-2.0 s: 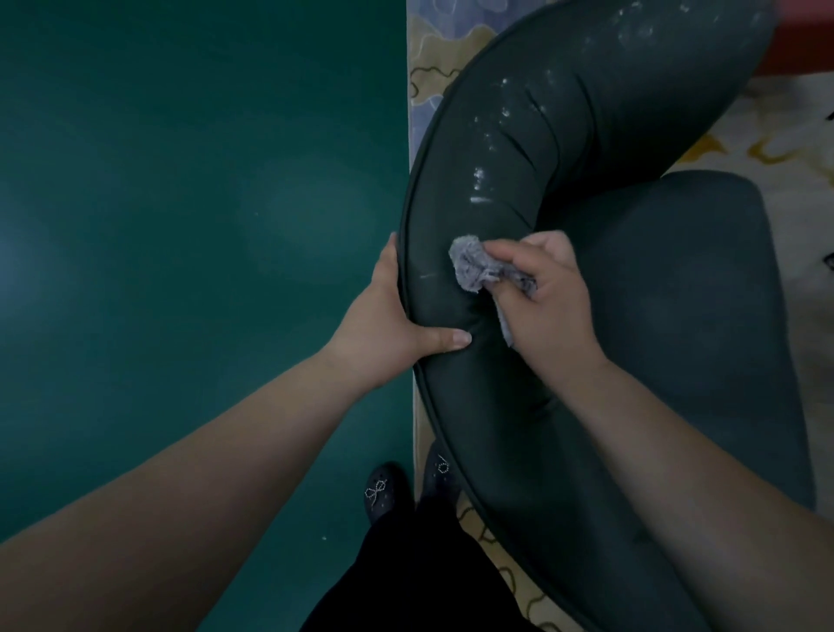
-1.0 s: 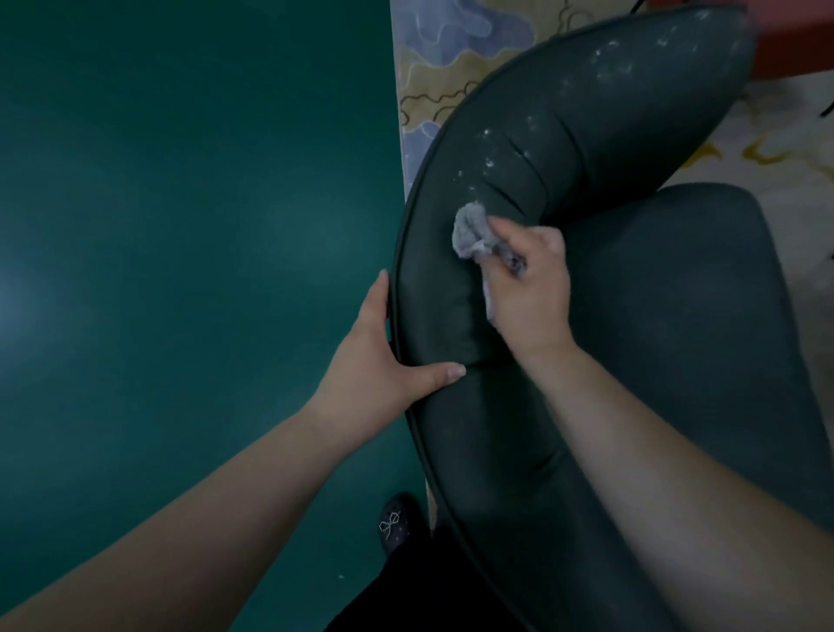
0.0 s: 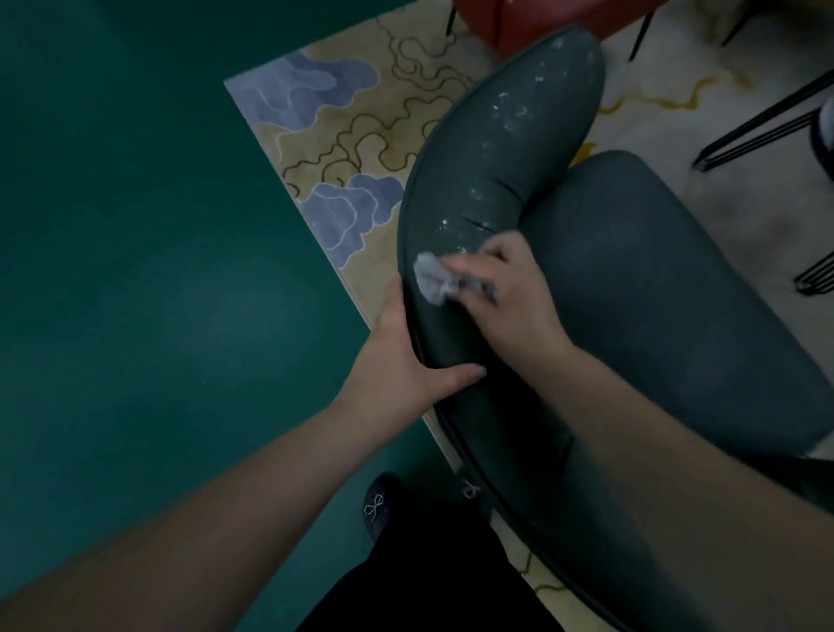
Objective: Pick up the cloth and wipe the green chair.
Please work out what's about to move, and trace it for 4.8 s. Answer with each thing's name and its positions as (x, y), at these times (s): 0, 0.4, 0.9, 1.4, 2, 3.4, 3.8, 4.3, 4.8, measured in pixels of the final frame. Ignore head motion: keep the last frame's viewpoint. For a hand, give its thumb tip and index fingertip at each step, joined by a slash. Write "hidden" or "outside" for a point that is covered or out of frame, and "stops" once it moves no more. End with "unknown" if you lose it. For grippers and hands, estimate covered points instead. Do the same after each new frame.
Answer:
crumpled grey cloth: (440, 280) (444, 244) (457, 184) (475, 168) (468, 169) (504, 107) (502, 101) (539, 54) (571, 27)
left hand: (482, 373)/(409, 268) (471, 322)/(402, 220) (468, 294)/(406, 193) (463, 250)/(413, 155) (464, 210)/(443, 134) (490, 139)/(477, 81) (489, 139)/(476, 81) (490, 135)/(476, 76) (491, 131)/(474, 71)
right hand: (453, 286)/(442, 257) (455, 251)/(447, 223) (463, 193)/(457, 169) (477, 184)/(478, 158) (471, 188)/(475, 150) (507, 119)/(515, 93) (507, 111)/(514, 87) (538, 65)/(551, 42) (565, 35)/(580, 19)

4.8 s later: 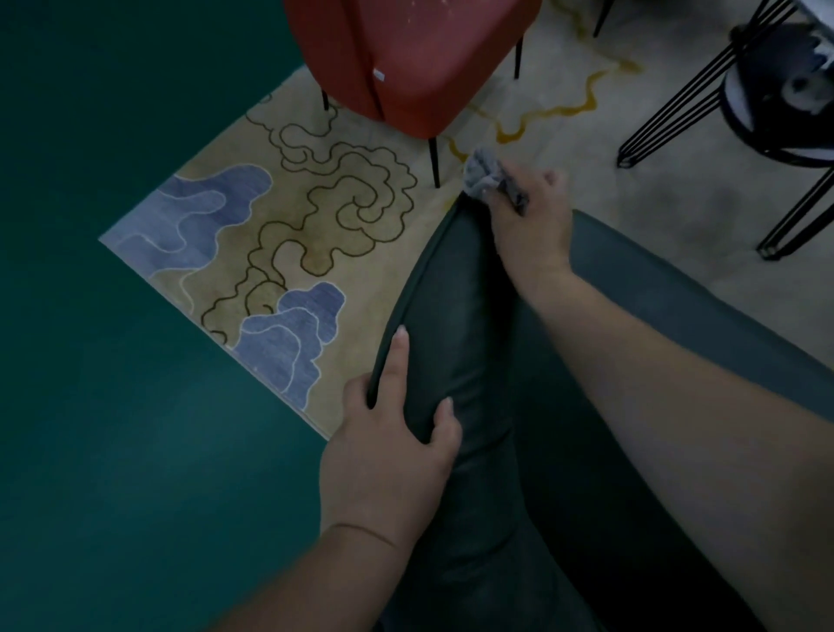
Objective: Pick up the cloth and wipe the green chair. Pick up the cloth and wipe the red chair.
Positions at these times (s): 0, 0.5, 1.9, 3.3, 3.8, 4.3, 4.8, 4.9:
crumpled grey cloth: (487, 176) (500, 176) (511, 188) (507, 332) (567, 439) (417, 424) outside outside
left hand: (448, 399)/(394, 321) (448, 401)/(394, 322) (448, 392)/(393, 319) (441, 390)/(394, 323) (428, 407)/(395, 337) (172, 518)/(166, 399) outside outside
right hand: (483, 189)/(494, 162) (497, 190)/(511, 163) (509, 195)/(511, 179) (498, 357)/(494, 364) (560, 457)/(548, 441) (423, 451)/(419, 409) outside/(22, 225) outside/(25, 207)

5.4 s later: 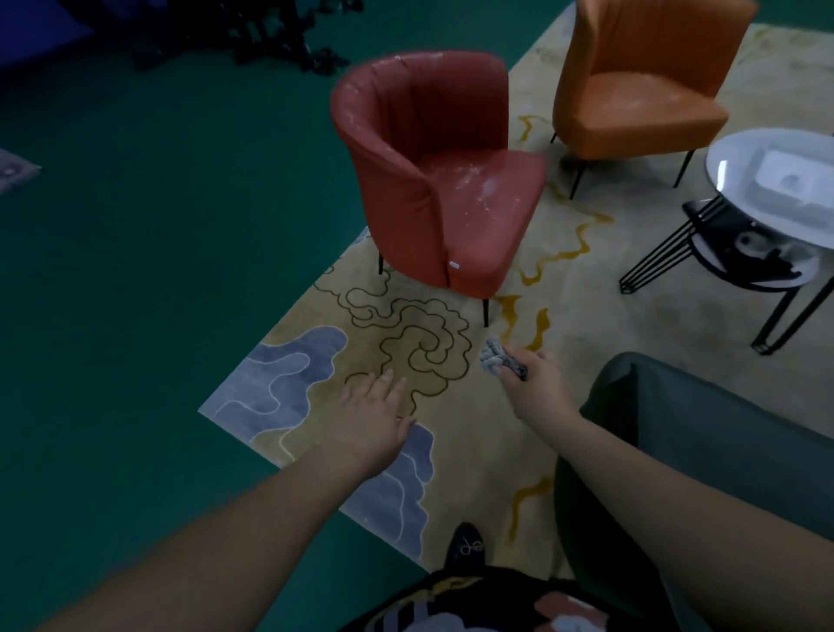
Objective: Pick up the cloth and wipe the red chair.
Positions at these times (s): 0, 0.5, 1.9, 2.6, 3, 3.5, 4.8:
crumpled grey cloth: (496, 357) (522, 279) (560, 117) (506, 92) (484, 108) (477, 162) (488, 248)
left hand: (413, 411)/(403, 370) (435, 308)/(429, 281) (502, 142)/(490, 135) (470, 129)/(452, 130) (480, 142)/(459, 150) (494, 196)/(473, 204) (499, 245)/(481, 265)
right hand: (497, 361)/(504, 342) (520, 282)/(520, 276) (558, 116)/(557, 116) (510, 90)/(505, 90) (489, 105)/(480, 107) (482, 159)/(471, 161) (491, 242)/(483, 254)

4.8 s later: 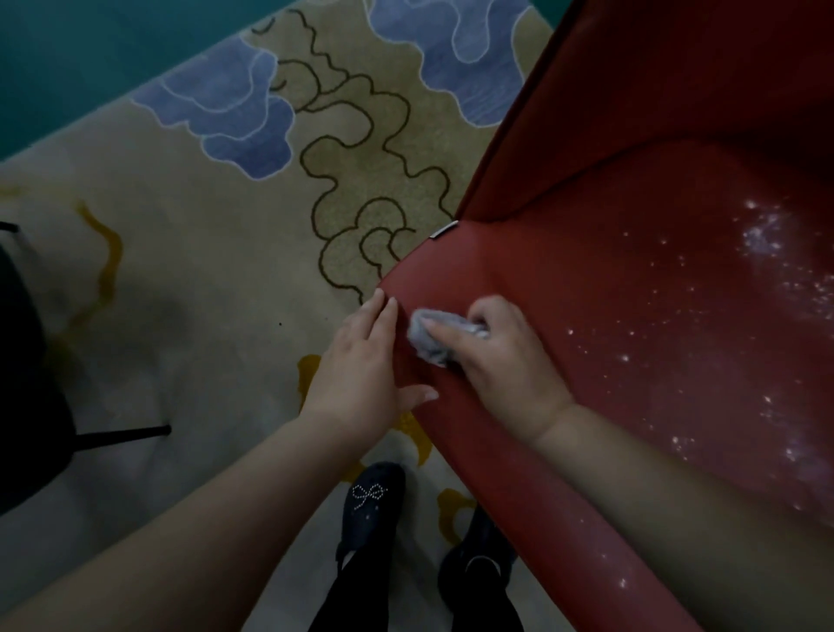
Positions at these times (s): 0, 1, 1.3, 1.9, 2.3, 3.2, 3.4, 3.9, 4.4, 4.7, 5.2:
crumpled grey cloth: (437, 335) (518, 314) (535, 311) (665, 217) (642, 203) (775, 190) (756, 243) (772, 245) (799, 261) (833, 332) (802, 352)
left hand: (440, 385)/(392, 286) (445, 364)/(401, 276) (526, 342)/(495, 252) (577, 345)/(562, 234) (581, 334)/(583, 224) (685, 282)/(662, 187) (700, 288)/(682, 192) (718, 295)/(716, 195) (713, 298)/(718, 201) (713, 300)/(718, 202) (740, 313)/(757, 237)
right hand: (437, 338)/(438, 322) (510, 315)/(543, 319) (547, 322)/(537, 298) (686, 231)/(686, 208) (657, 214)/(655, 201) (783, 213)/(805, 176) (766, 269)/(774, 237) (785, 269)/(792, 234) (809, 286)/(825, 249) (823, 358)/outside (800, 374)/(812, 344)

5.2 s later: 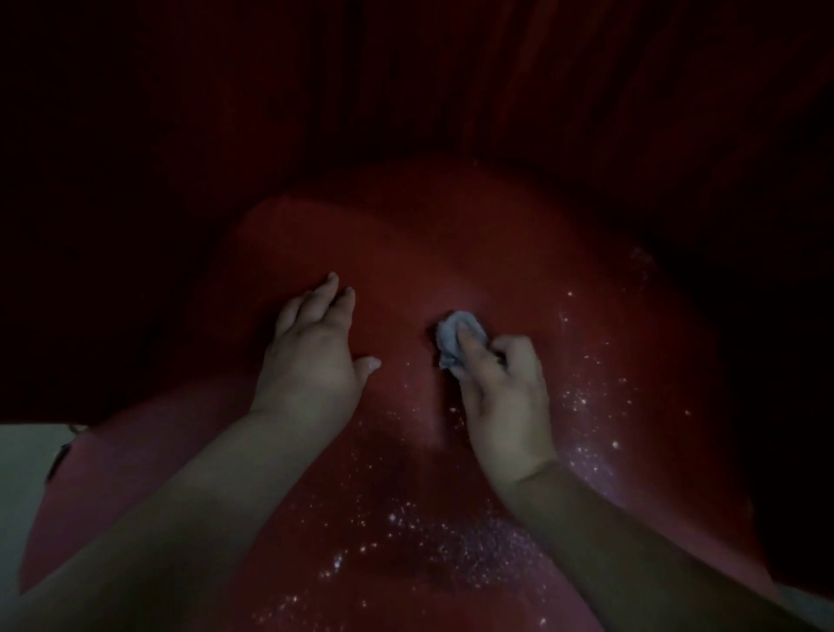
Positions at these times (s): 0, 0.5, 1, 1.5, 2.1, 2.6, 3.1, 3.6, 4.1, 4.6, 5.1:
crumpled grey cloth: (459, 341) (459, 374) (439, 344) (371, 372) (261, 490) (241, 569) (248, 545) (255, 562) (300, 536) (357, 568) (412, 584)
left hand: (380, 350)/(348, 273) (361, 371)/(338, 298) (294, 415)/(278, 349) (240, 457)/(234, 390) (176, 526)/(173, 453) (164, 608)/(145, 515) outside/(122, 537) outside/(119, 540) outside/(170, 547) (277, 626)/(253, 535) (307, 618)/(300, 529)
right hand: (467, 364)/(463, 327) (460, 392)/(467, 378) (457, 351)/(451, 328) (388, 386)/(371, 360) (243, 514)/(286, 502) (257, 575)/(238, 541) (273, 544)/(244, 515) (281, 549)/(249, 525) (329, 544)/(301, 514) (375, 585)/(357, 551) (444, 598)/(421, 555)

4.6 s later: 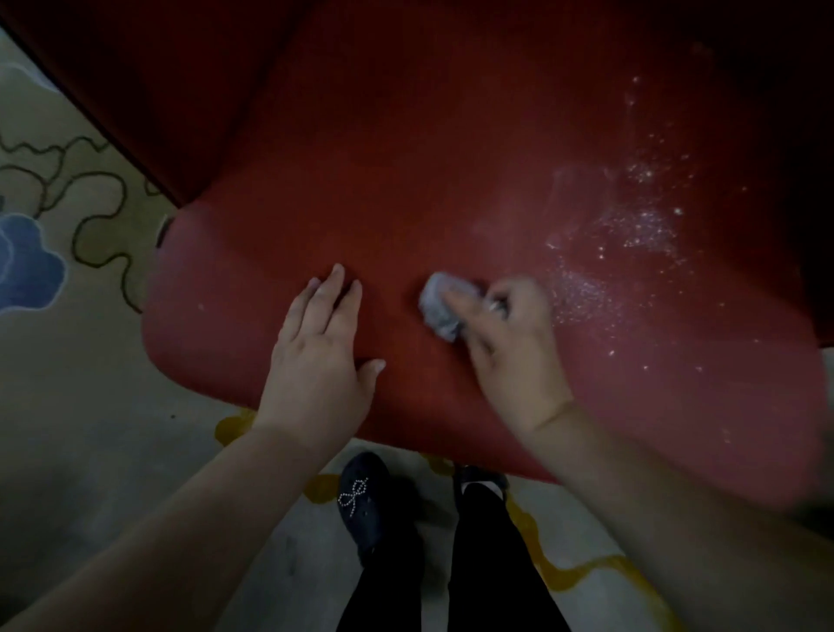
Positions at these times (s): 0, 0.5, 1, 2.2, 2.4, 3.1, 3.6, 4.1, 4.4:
crumpled grey cloth: (448, 305) (497, 322) (531, 309) (442, 309) (533, 284) (489, 196) (580, 181) (612, 180) (600, 165)
left hand: (379, 356)/(354, 275) (403, 354)/(394, 276) (400, 352)/(394, 276) (401, 353)/(394, 278) (419, 345)/(405, 271) (456, 303)/(435, 225) (496, 248)/(462, 170) (547, 204)/(522, 132) (550, 196)/(534, 126)
right hand: (466, 317)/(448, 292) (527, 332)/(504, 297) (550, 327)/(546, 296) (473, 331)/(459, 282) (556, 312)/(555, 267) (519, 206)/(505, 173) (598, 199)/(597, 162) (612, 193)/(626, 167) (592, 180)/(590, 130)

